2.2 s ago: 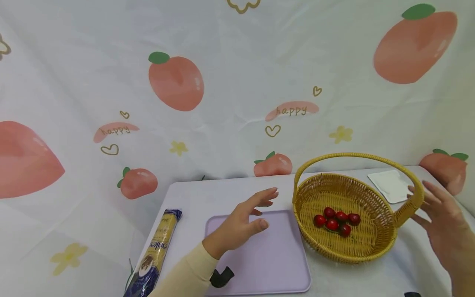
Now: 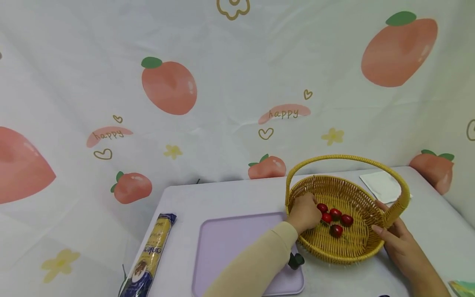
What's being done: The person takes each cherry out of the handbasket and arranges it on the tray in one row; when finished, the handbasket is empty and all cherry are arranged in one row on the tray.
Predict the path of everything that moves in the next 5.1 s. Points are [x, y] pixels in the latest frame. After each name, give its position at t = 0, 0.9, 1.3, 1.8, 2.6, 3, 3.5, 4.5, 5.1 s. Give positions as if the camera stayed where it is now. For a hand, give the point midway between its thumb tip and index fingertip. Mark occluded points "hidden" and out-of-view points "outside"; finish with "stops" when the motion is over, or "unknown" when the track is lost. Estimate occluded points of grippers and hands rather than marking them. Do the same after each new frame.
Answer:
red cherry: hidden [328, 212] [312, 214] [284, 221] [280, 239] [288, 246] stops
left hand: [316, 213] [336, 214] [317, 216] [287, 224] [284, 242] [292, 250] [294, 251] [293, 251] [292, 227]

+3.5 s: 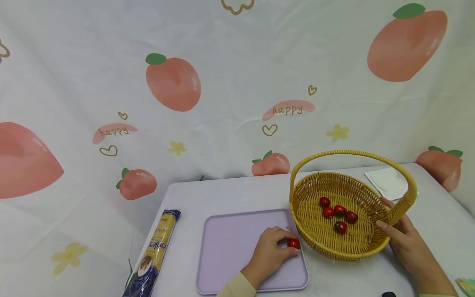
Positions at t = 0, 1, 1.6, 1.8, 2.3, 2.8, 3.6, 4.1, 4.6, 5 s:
red cherry: [324, 202] [324, 202] [324, 202] [324, 202] [324, 202] [324, 202] [326, 201] [327, 201] [333, 198] [326, 203]
left hand: [298, 248] [297, 248] [296, 224] [302, 209] [320, 185] [327, 177] [334, 205] [333, 205] [339, 199] [331, 205]

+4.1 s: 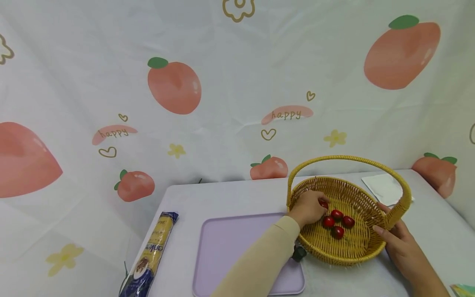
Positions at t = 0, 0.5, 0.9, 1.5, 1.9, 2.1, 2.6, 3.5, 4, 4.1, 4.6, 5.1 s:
red cherry: [324, 205] [331, 201] [323, 207] [300, 218] [282, 223] [275, 229] [275, 245] [279, 248] stops
left hand: [330, 209] [336, 203] [329, 208] [303, 220] [285, 225] [278, 232] [278, 247] [283, 251] [281, 249] [280, 248] [278, 252] [279, 254]

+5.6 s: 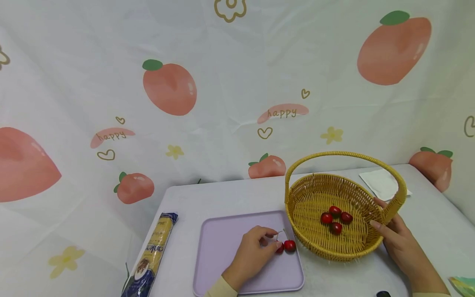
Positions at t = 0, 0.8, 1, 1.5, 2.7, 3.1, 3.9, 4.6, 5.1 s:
red cherry: [327, 219] [327, 219] [327, 219] [327, 219] [327, 221] [331, 210] [312, 208] [279, 224] [266, 237]
left hand: [278, 242] [303, 198] [313, 192] [331, 192] [331, 225] [337, 213] [317, 211] [283, 226] [268, 241]

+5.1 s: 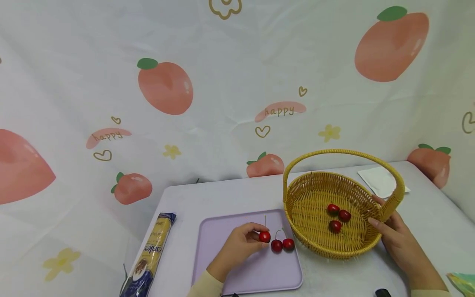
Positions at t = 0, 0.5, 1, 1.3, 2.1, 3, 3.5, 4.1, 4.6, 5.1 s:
red cherry: [264, 237] [263, 246] stops
left hand: [267, 241] [266, 250] [268, 251] [267, 250] [267, 250] [297, 205] [325, 194] [346, 226] [343, 239] [345, 231]

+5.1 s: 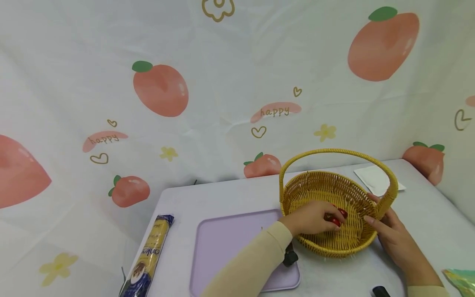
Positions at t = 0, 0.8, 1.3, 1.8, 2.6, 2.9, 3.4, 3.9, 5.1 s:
red cherry: [335, 223] [318, 214] [300, 216] [274, 216] [249, 230] [245, 234] [248, 244] [249, 246] [251, 248]
left hand: [342, 229] [326, 218] [306, 218] [279, 218] [253, 231] [249, 236] [250, 246] [252, 249] [254, 250]

